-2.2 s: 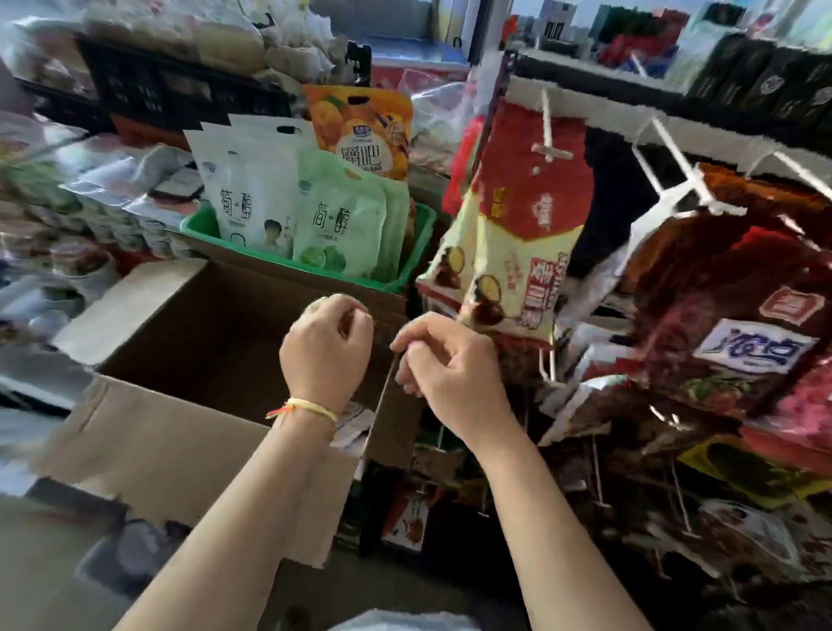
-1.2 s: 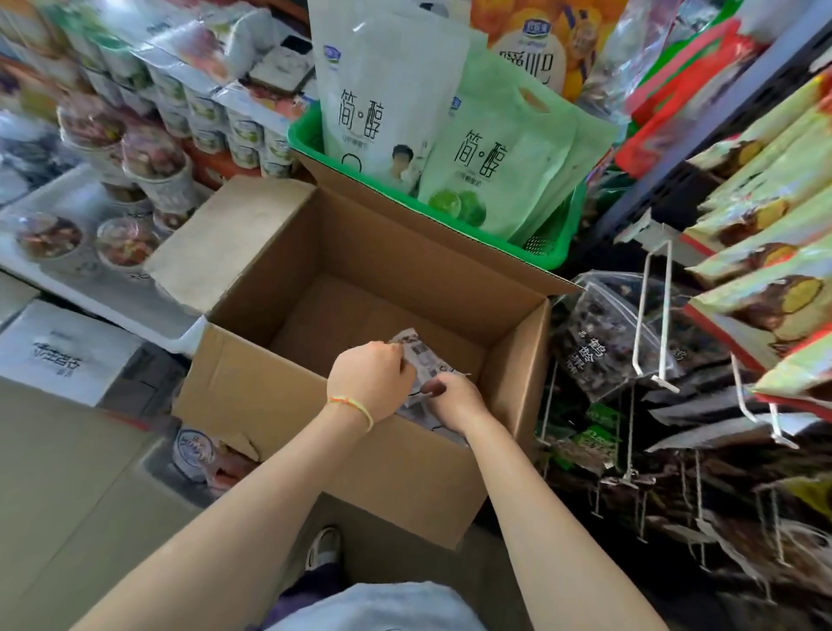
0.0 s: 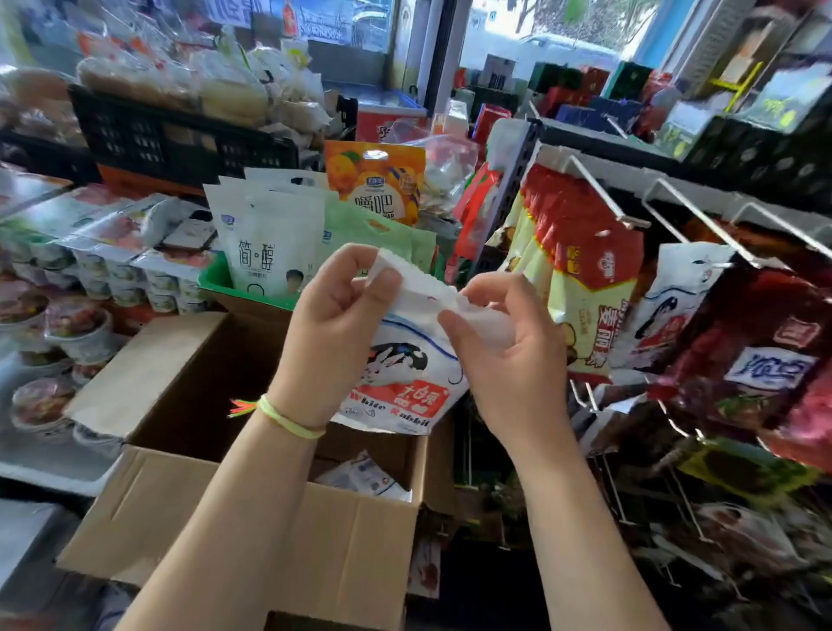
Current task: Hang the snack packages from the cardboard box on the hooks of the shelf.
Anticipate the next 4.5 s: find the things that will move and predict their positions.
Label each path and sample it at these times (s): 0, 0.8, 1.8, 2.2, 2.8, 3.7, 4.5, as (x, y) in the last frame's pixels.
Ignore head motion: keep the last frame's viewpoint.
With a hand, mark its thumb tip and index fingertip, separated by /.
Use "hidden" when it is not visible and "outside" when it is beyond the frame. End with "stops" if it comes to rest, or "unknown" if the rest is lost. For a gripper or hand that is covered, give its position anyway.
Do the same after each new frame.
white White Rabbit candy bag: (403, 354) (692, 386) (718, 334) (707, 332) (715, 304) stops
white White Rabbit candy bag: (364, 479) hidden hidden hidden hidden (362, 476) (341, 384)
left hand: (395, 268)/(393, 283) (714, 330)/(717, 312) (722, 256)/(700, 267) (711, 254)/(709, 257) (516, 343)/(519, 339) (316, 446)/(311, 450) (319, 376)/(322, 376)
right hand: (444, 310)/(458, 301) (733, 321)/(735, 322) (746, 252)/(751, 258) (739, 255)/(736, 254) (597, 348)/(583, 364) (366, 466)/(381, 460) (374, 376)/(364, 368)

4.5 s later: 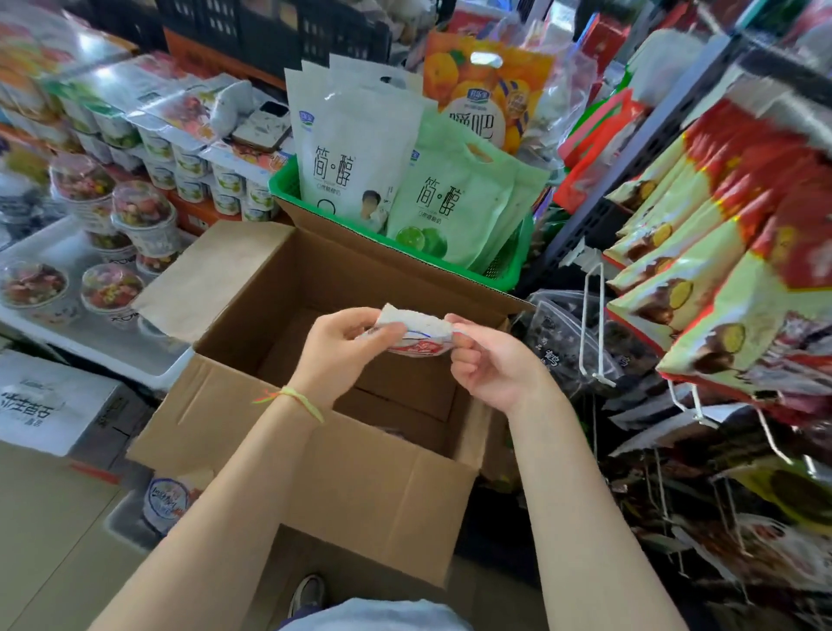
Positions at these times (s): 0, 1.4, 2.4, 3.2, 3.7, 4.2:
white White Rabbit candy bag: (416, 333) outside outside hidden hidden hidden
white White Rabbit candy bag: hidden hidden hidden hidden (393, 423) (423, 318)
left hand: (400, 324)/(401, 322) outside outside (358, 373)/(346, 385) (353, 377)/(341, 405) (417, 302)/(416, 290)
right hand: (453, 331)/(446, 321) outside outside (409, 380)/(404, 389) (384, 423)/(388, 427) (439, 325)/(436, 335)

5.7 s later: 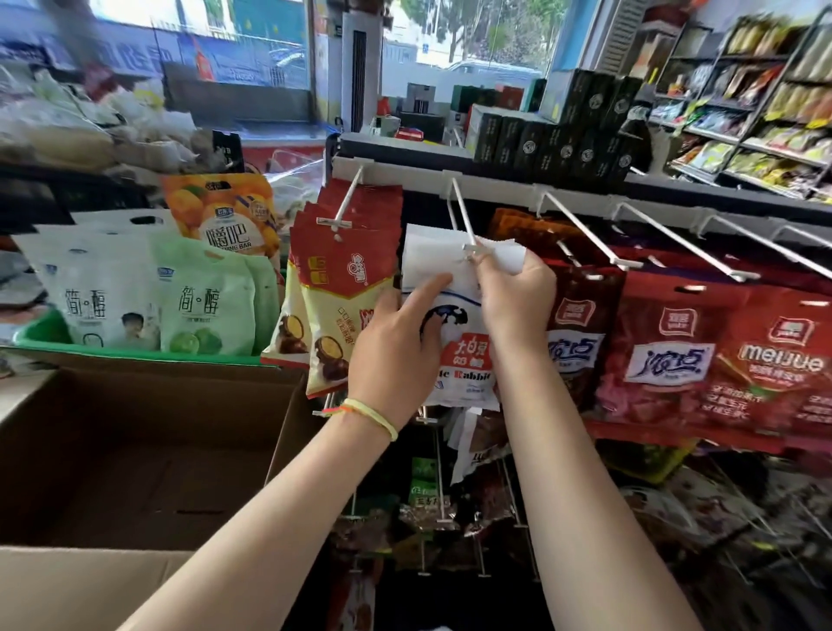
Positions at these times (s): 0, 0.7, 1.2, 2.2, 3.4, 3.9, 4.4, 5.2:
left hand: (432, 316)/(445, 270) (446, 400)/(445, 339) (477, 377)/(488, 335) (465, 267)/(466, 193) (400, 404)/(397, 389) (411, 386)/(409, 384) (399, 387)/(407, 383) (549, 355)/(553, 347)
right hand: (475, 246)/(475, 250) (462, 337)/(467, 344) (539, 352)/(537, 338) (471, 252)/(472, 215) (450, 389)/(460, 389) (488, 398)/(489, 425) (485, 396)/(476, 416) (605, 374)/(605, 346)

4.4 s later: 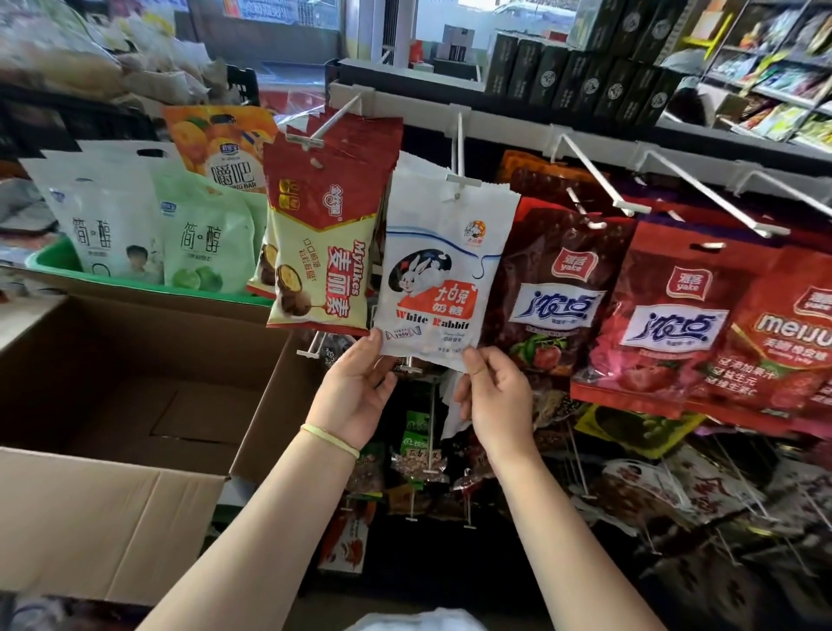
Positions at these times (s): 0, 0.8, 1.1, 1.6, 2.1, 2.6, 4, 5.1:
dark maroon Yake candy bag: (559, 297) (559, 297) (559, 297) (559, 302) (564, 299) (565, 297) (593, 294) (593, 294)
left hand: (381, 331)/(389, 328) (534, 305)/(541, 298) (576, 270)/(567, 203) (569, 264)/(559, 215) (577, 199)/(566, 205) (582, 192)/(571, 206) (600, 273)/(602, 230) (716, 324)/(693, 204)
right hand: (469, 348)/(457, 367) (598, 333)/(603, 304) (634, 281)/(656, 242) (598, 270)/(618, 218) (608, 223)/(609, 219) (603, 224)/(600, 221) (659, 308)/(650, 295) (706, 207)/(679, 203)

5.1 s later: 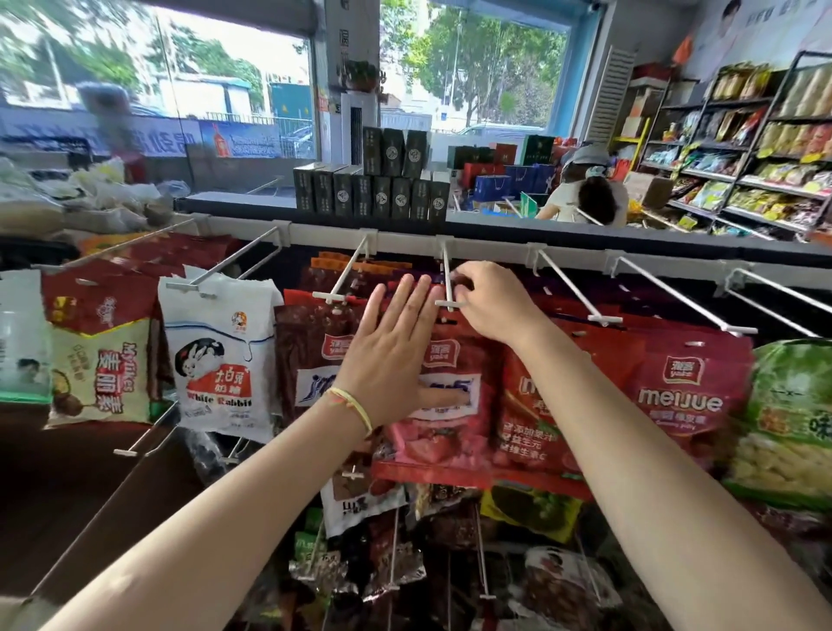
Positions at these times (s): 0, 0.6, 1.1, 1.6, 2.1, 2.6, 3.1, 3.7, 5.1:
red Yake strawberry candy bag: (439, 390) (439, 394) (438, 392) (436, 393) (436, 394) (437, 394) (411, 390) stops
left hand: (469, 390)/(432, 285) (470, 393)/(427, 303) (470, 394)/(429, 302) (470, 396)/(443, 280) (471, 395)/(443, 278) (477, 372)/(435, 266) (299, 317)/(287, 279) (330, 361)/(349, 247) (359, 340)/(343, 281)
right hand: (462, 285)/(450, 283) (473, 267)/(449, 271) (471, 270)/(449, 264) (473, 258)/(455, 250) (466, 258)/(446, 254) (457, 257)/(441, 254) (346, 298)/(364, 294) (339, 352)/(377, 253) (361, 203)/(373, 231)

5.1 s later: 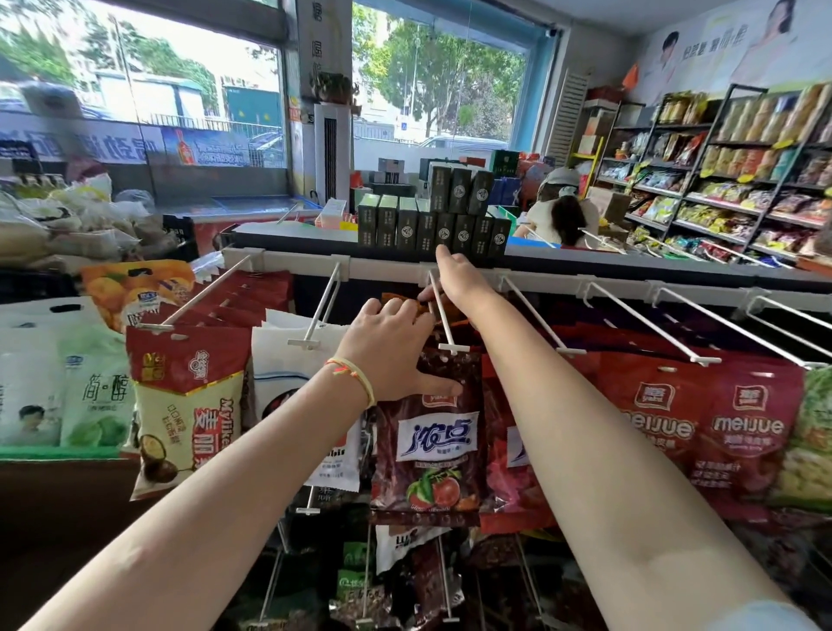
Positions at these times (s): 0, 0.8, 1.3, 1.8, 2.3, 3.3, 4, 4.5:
red Yake strawberry candy bag: (514, 442) (514, 442) (514, 442) (539, 434) (536, 436) (533, 434) (540, 439) (551, 448)
left hand: (462, 385)/(424, 322) (387, 440)/(369, 416) (410, 477)/(392, 465) (408, 493)/(393, 475) (387, 491)/(396, 478) (468, 534)/(489, 531) (471, 513)/(479, 501) (513, 504)/(514, 506)
right hand: (438, 243)/(437, 268) (498, 407)/(480, 411) (530, 509)/(548, 498) (518, 511)/(510, 501) (510, 516)/(511, 512) (568, 531)/(570, 532) (576, 543)/(582, 549) (596, 526)/(574, 512)

